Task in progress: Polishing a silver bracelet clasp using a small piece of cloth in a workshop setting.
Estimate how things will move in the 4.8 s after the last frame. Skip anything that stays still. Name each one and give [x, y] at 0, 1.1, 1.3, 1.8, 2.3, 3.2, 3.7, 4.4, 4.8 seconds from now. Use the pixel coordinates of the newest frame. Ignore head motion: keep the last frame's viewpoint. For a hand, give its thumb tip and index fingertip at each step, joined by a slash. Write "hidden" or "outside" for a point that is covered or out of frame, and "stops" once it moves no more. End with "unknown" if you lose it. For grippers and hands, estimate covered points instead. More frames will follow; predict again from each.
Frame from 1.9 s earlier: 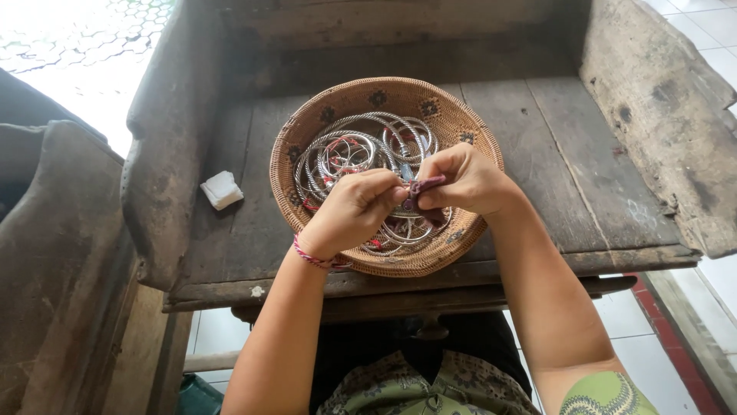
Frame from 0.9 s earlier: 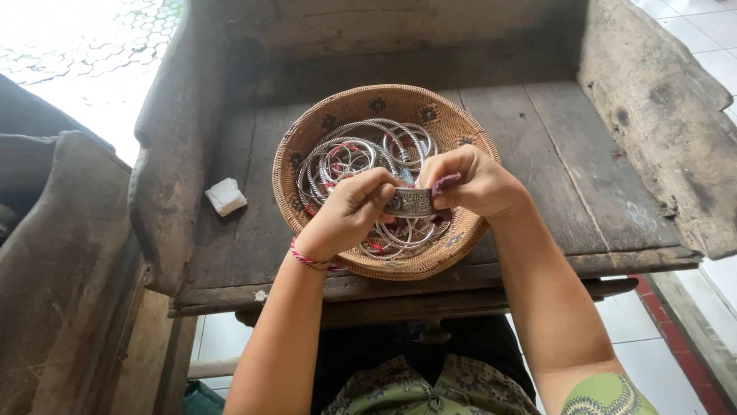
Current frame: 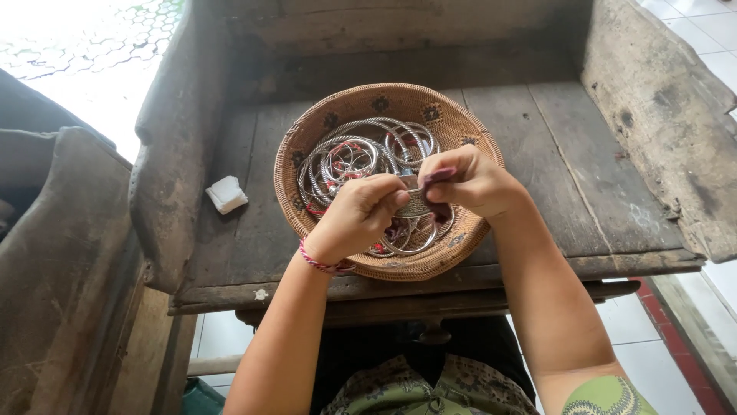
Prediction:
wide engraved silver bracelet: [412, 203] [414, 204] [415, 203] [412, 202] [395, 173] [404, 199] [400, 187] [396, 197] [397, 200]
small purple polishing cloth: [435, 188] [437, 197] [449, 188] [436, 198] [453, 155] [419, 192] stops
left hand: [402, 191]/[402, 208] [408, 199]/[411, 208] [404, 198]/[406, 209] [406, 200]/[404, 210] [376, 171]/[388, 189] [398, 192]/[411, 185] [409, 200]/[396, 195] [401, 216]/[404, 217] [406, 205]/[415, 211]
right hand: [420, 205]/[429, 203] [424, 214]/[437, 208] [430, 196]/[431, 194] [422, 214]/[430, 202] [442, 141]/[446, 133] [407, 156]/[412, 156] [411, 175]/[413, 169] [410, 204]/[408, 184] [412, 204]/[410, 184]

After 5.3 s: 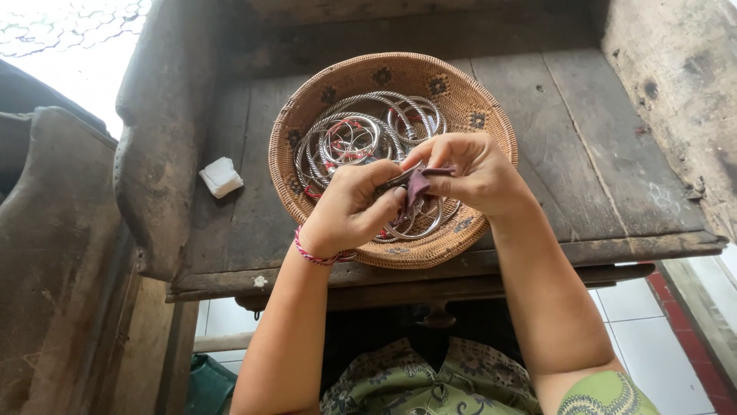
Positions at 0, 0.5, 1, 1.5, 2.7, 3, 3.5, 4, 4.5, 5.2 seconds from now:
wide engraved silver bracelet: [397, 181] [396, 183] [397, 189] [399, 188] [396, 195] [398, 198] [402, 194] [405, 182] stops
small purple polishing cloth: [419, 183] [424, 184] [427, 189] [426, 172] [423, 194] [432, 190] [434, 185] [437, 172] [430, 175] [426, 180]
left hand: [399, 189]/[409, 191] [395, 190]/[404, 196] [396, 192]/[405, 199] [390, 187]/[401, 192] [393, 200]/[406, 204] [384, 197]/[395, 200] [390, 191]/[406, 191] [390, 176]/[403, 173] [392, 171]/[402, 171] [394, 170]/[399, 177]

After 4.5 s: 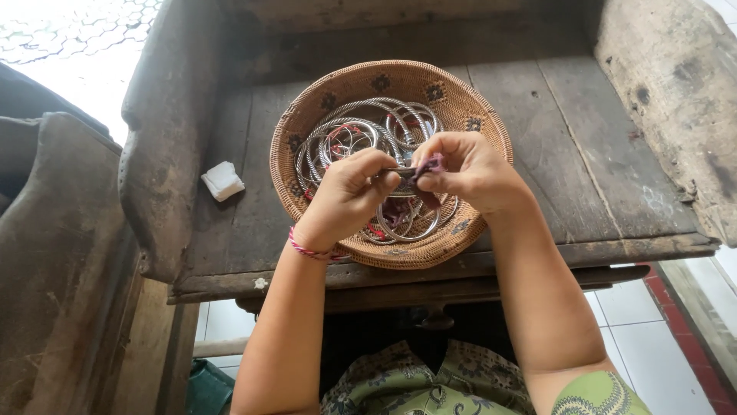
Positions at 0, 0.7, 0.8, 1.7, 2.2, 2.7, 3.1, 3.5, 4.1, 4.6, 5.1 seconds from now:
left hand: [391, 174]/[401, 174] [393, 173]/[399, 179] [393, 171]/[400, 180] [394, 173]/[401, 180] [386, 169]/[398, 173] [382, 170]/[399, 173] [401, 170]/[402, 196] [396, 168]/[389, 200] [395, 172]/[388, 201] [392, 163]/[385, 191] [397, 163]/[387, 184]
right hand: [418, 185]/[420, 172] [416, 184]/[415, 173] [420, 184]/[417, 173] [413, 185]/[416, 176] [416, 181]/[415, 176] [424, 181]/[422, 180] [423, 175]/[423, 183] [422, 181]/[422, 184] [425, 185]/[424, 186] [416, 198]/[409, 181] [414, 181]/[406, 162]

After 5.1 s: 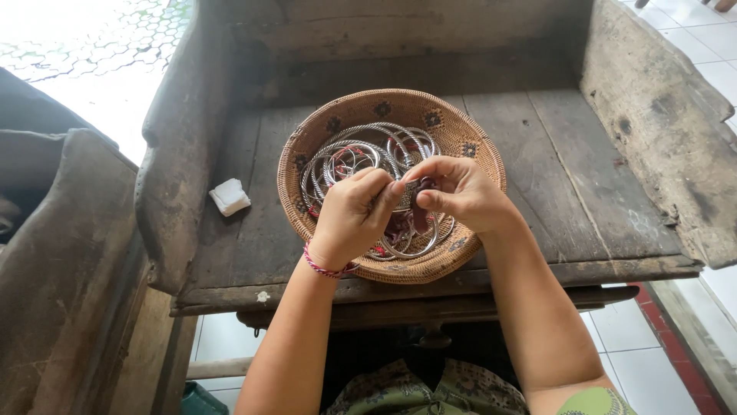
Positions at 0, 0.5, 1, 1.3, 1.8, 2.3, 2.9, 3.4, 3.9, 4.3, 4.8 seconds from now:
wide engraved silver bracelet: [407, 196] [406, 200] [402, 203] [400, 205] [400, 205] [399, 207] [399, 208] [397, 210] [402, 205] [404, 202] [403, 198]
small purple polishing cloth: [421, 201] [421, 204] [425, 204] [414, 205] [413, 206] [417, 208] [415, 209] stops
right hand: [414, 202]/[407, 184] [415, 206]/[410, 192] [420, 199]/[416, 192] [406, 204]/[413, 199] [409, 203]/[416, 202] [411, 204]/[407, 206] [409, 206]/[407, 205] [400, 213]/[402, 211] [406, 209]/[408, 208] [404, 201]/[405, 210] [404, 199]/[403, 204]

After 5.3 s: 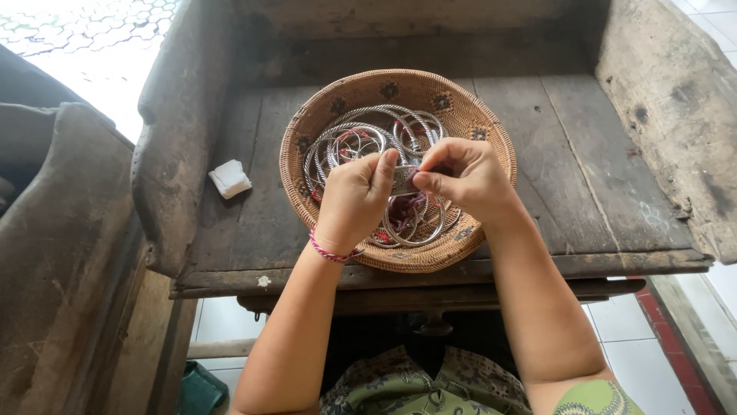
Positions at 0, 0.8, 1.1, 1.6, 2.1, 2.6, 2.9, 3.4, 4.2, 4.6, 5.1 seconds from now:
wide engraved silver bracelet: [402, 180] [411, 187] [407, 194] [407, 199] [407, 204] [404, 204] [410, 200] stops
small purple polishing cloth: [417, 180] [422, 193] [427, 196] [426, 199] [429, 204] [427, 202] [430, 202] [428, 200] [426, 199] stops
left hand: [389, 154]/[384, 192] [399, 160]/[389, 197] [394, 162]/[385, 203] [394, 165]/[385, 204] [393, 168]/[382, 208] [389, 166]/[375, 207] [402, 169]/[387, 206] [401, 171]/[398, 206] [400, 169]/[390, 202] stops
right hand: [414, 181]/[420, 169] [413, 201]/[425, 175] [413, 209]/[416, 185] [420, 202]/[422, 189] [425, 203]/[424, 194] [421, 206]/[423, 195] [415, 222]/[426, 200] [410, 221]/[426, 205] [415, 199]/[419, 192] stops

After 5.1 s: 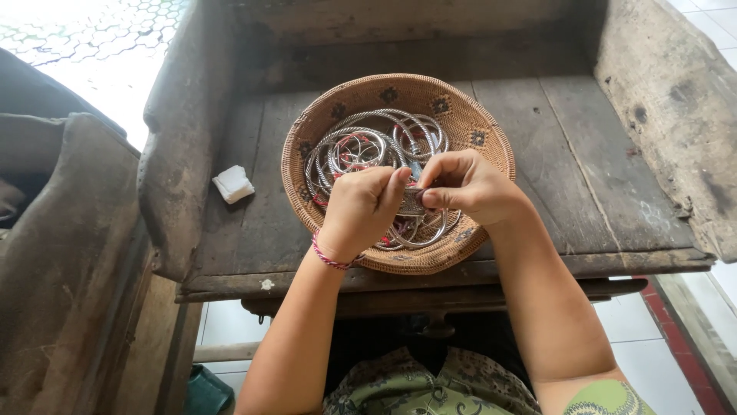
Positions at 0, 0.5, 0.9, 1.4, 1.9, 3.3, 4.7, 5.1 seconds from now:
wide engraved silver bracelet: [411, 202] [410, 201] [409, 202] [406, 193] [408, 184] [405, 195] stops
right hand: [417, 201]/[421, 190] [418, 202]/[419, 190] [414, 206]/[417, 190] [411, 208]/[425, 186] [410, 201]/[410, 175] [415, 202]/[413, 192] stops

